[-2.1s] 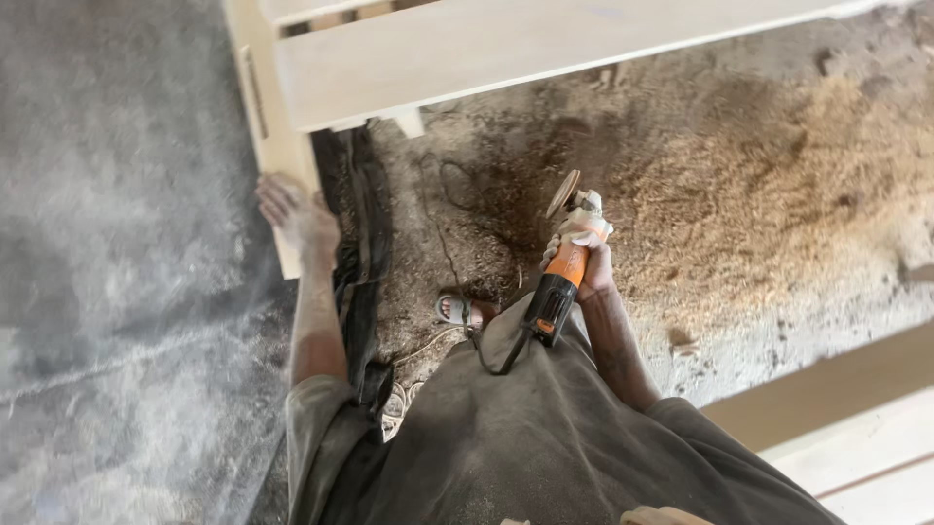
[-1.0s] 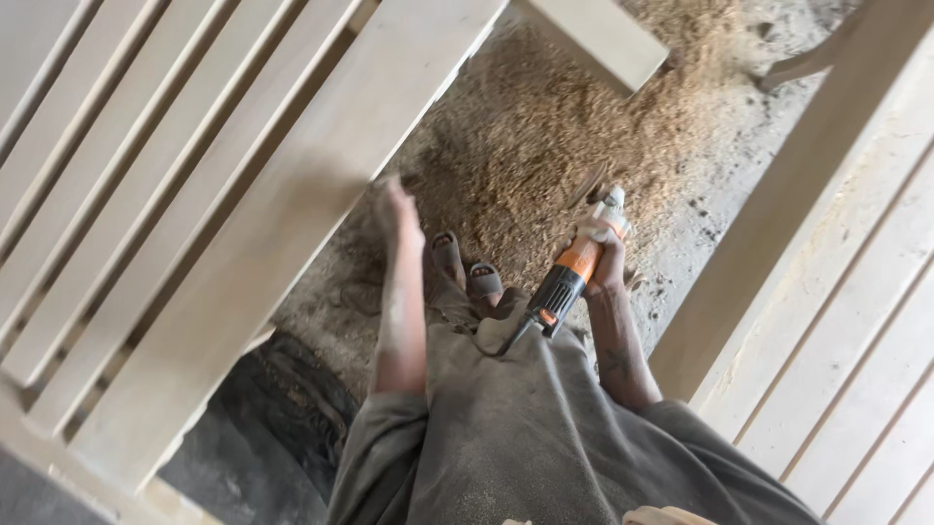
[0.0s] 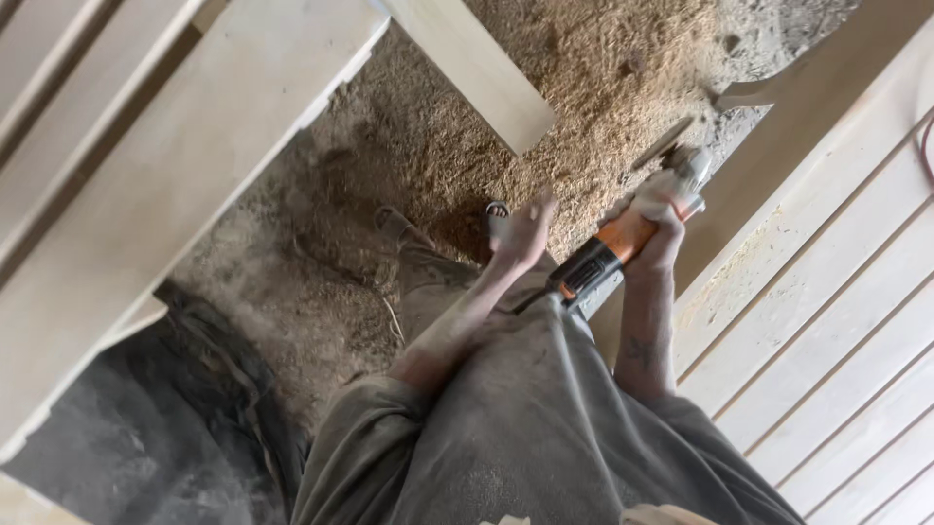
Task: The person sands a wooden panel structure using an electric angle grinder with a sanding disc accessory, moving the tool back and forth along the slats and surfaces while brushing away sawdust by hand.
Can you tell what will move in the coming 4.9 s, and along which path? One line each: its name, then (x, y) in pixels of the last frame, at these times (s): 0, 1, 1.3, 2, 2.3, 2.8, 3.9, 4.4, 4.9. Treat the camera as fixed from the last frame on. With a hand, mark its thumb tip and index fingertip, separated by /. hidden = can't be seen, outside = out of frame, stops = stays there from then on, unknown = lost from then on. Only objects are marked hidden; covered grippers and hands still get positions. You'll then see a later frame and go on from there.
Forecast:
orange angle grinder with sanding disc: (628, 233) (604, 172) (558, 182) (470, 203) (446, 191) (439, 157) (438, 132) (450, 138) (441, 131)
left hand: (563, 204)/(532, 177) (612, 262)/(596, 222) (583, 265)/(571, 239) (486, 191)/(465, 180) (436, 163)/(439, 154) (426, 123)/(432, 124) (429, 98)/(433, 98) (442, 104)/(444, 104) (432, 98)/(436, 97)
right hand: (643, 204)/(637, 188) (580, 197)/(584, 168) (541, 229)/(538, 200) (489, 243)/(497, 198) (465, 244)/(466, 226) (462, 218)/(467, 215) (458, 196)/(462, 186) (474, 203)/(473, 188) (464, 194)/(466, 181)

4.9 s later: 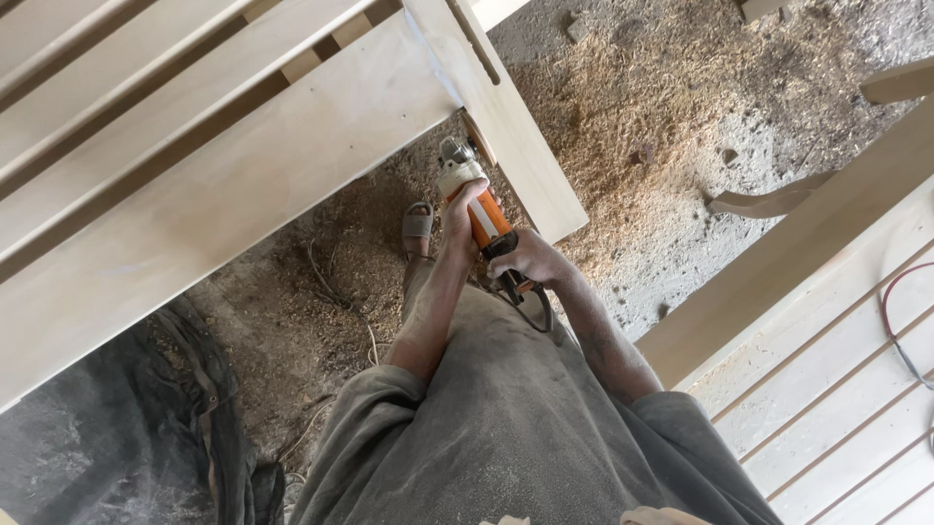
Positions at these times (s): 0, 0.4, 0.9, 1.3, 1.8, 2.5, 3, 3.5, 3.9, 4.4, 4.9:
orange angle grinder with sanding disc: (482, 211) (484, 214) (493, 228) (505, 247) (518, 271) (521, 271) (528, 280) (528, 279) (529, 279) (530, 282) (524, 275)
left hand: (482, 184)/(484, 180) (484, 184)/(486, 180) (497, 201)/(496, 197) (507, 221)/(508, 219) (524, 250)/(521, 244) (526, 251)/(524, 244) (535, 261)/(531, 251) (534, 260)/(528, 249) (535, 260)/(528, 249) (535, 263)/(529, 252) (529, 255)/(527, 248)
right hand: (491, 271)/(493, 258) (494, 272)/(495, 261) (503, 289)/(504, 272) (517, 305)/(517, 292) (530, 328)/(533, 317) (534, 326)/(535, 313) (539, 335)/(541, 321) (541, 335)/(539, 316) (544, 336)/(543, 315) (545, 338)/(543, 314) (535, 331)/(535, 314)

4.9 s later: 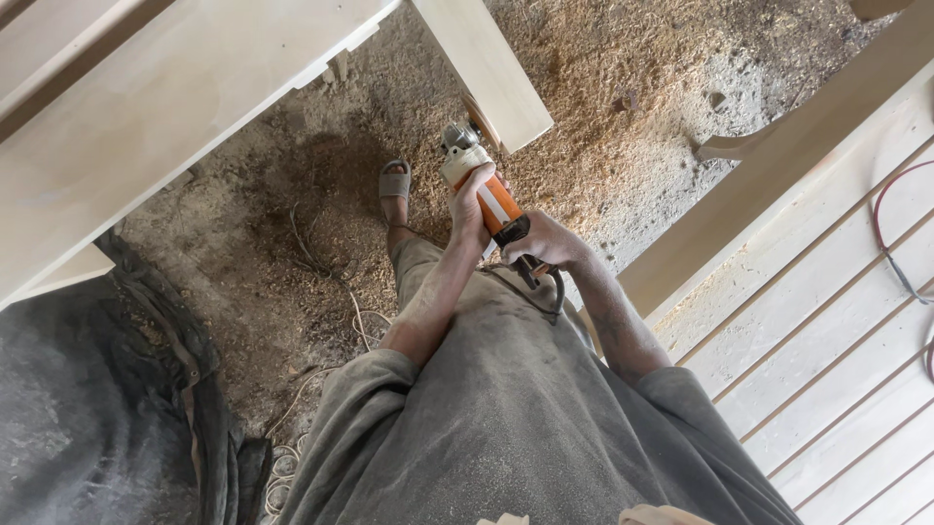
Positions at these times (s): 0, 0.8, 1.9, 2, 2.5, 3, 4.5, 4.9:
orange angle grinder with sanding disc: (489, 197) (476, 182) (439, 130) (437, 128) (456, 153) (487, 203) (468, 176) (499, 227)
left hand: (490, 168)/(490, 165) (479, 150)/(479, 148) (439, 93)/(442, 97) (437, 91)/(441, 95) (457, 119)/(459, 120) (491, 171)/(489, 167) (471, 141)/(473, 145) (506, 200)/(502, 194)
right hand: (505, 258)/(505, 244) (496, 243)/(496, 230) (457, 192)/(458, 180) (454, 188)/(456, 175) (470, 216)/(471, 200) (499, 263)/(500, 250) (486, 241)/(485, 221) (515, 293)/(509, 265)

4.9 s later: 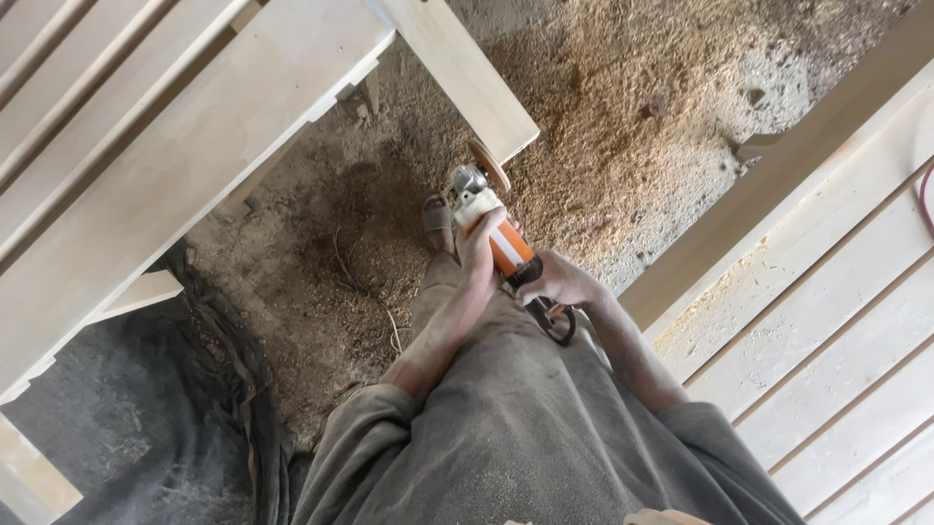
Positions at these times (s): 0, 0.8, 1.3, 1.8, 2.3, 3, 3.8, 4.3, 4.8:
orange angle grinder with sanding disc: (499, 238) (655, 219) (661, 179) (662, 73) outside outside outside outside outside
left hand: (501, 211)/(499, 205) (442, 68)/(415, 62) (495, 163)/(472, 147) (441, 93)/(426, 85) outside (614, 3)/(588, 32) outside outside outside
right hand: (519, 302)/(515, 275) (608, 258)/(619, 224) (629, 209)/(636, 173) (639, 112)/(638, 68) outside outside outside outside outside

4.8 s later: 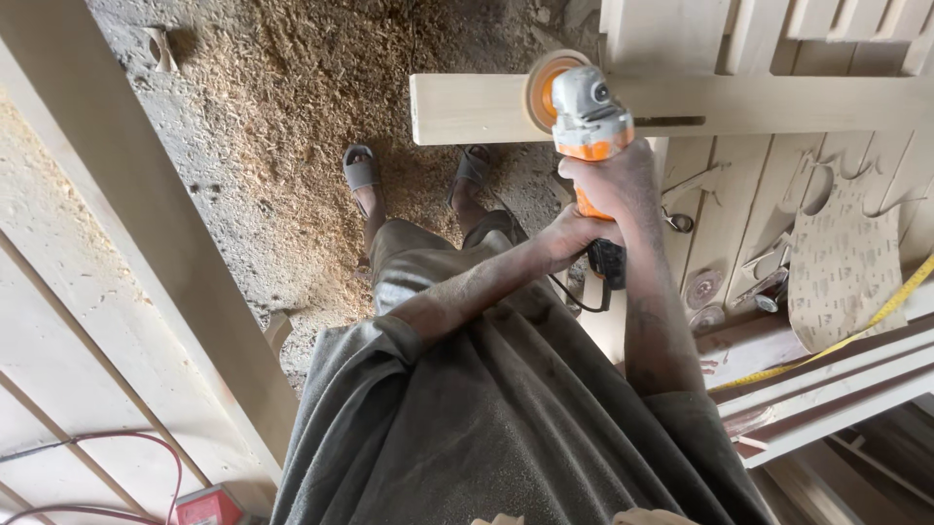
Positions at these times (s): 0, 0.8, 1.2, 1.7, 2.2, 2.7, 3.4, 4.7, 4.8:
orange angle grinder with sanding disc: (594, 160) (629, 162) (540, 147) (540, 154) (512, 156) (515, 169) (547, 173) (715, 183) (684, 174)
left hand: (623, 235)/(632, 217) (641, 235)/(646, 237) (582, 221)/(590, 201) (584, 230)/(592, 209) (563, 229)/(571, 207) (560, 244)/(570, 225) (579, 252)/(585, 240) (514, 268)/(503, 258) (509, 272)/(498, 263)
right hand: (566, 165)/(585, 149) (598, 161)/(616, 140) (513, 158)/(537, 141) (510, 167)/(534, 149) (486, 173)/(512, 154) (485, 183)/(516, 157) (520, 184)/(548, 161) (695, 175)/(704, 169) (660, 173)/(675, 160)

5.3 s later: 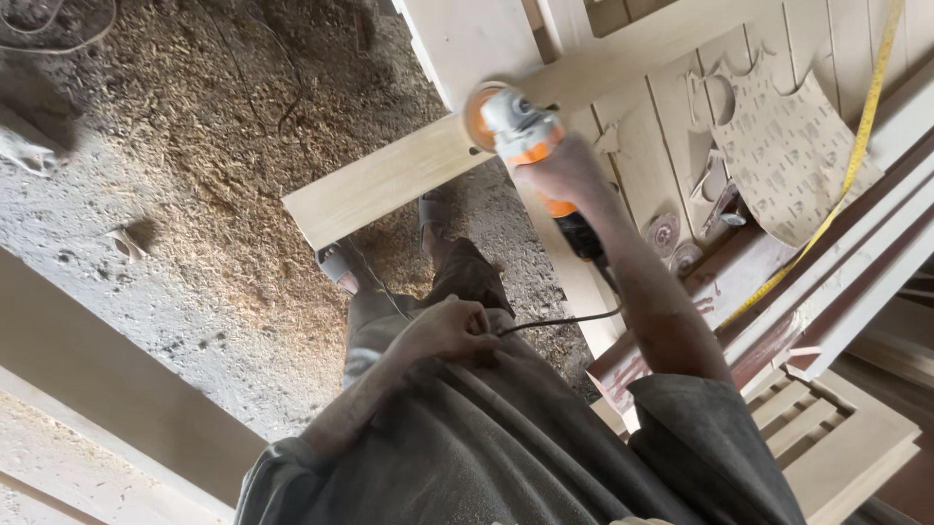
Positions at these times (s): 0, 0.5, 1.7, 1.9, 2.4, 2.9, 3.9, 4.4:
orange angle grinder with sanding disc: (537, 165) (684, 92) (607, 138) (599, 137) (573, 147) (522, 166) (726, 74) (587, 150)
left hand: (495, 341)/(480, 329) (589, 273)/(572, 267) (525, 283)/(507, 285) (530, 276)/(513, 280) (518, 272)/(503, 278) (518, 271)/(503, 273) (604, 249)/(594, 262) (559, 283)/(549, 289)
right hand: (517, 178)/(534, 156) (657, 92)/(670, 79) (582, 142)/(598, 134) (568, 156)/(585, 143) (550, 163)/(563, 147) (504, 185)/(517, 167) (706, 72)/(715, 68) (566, 161)/(578, 149)

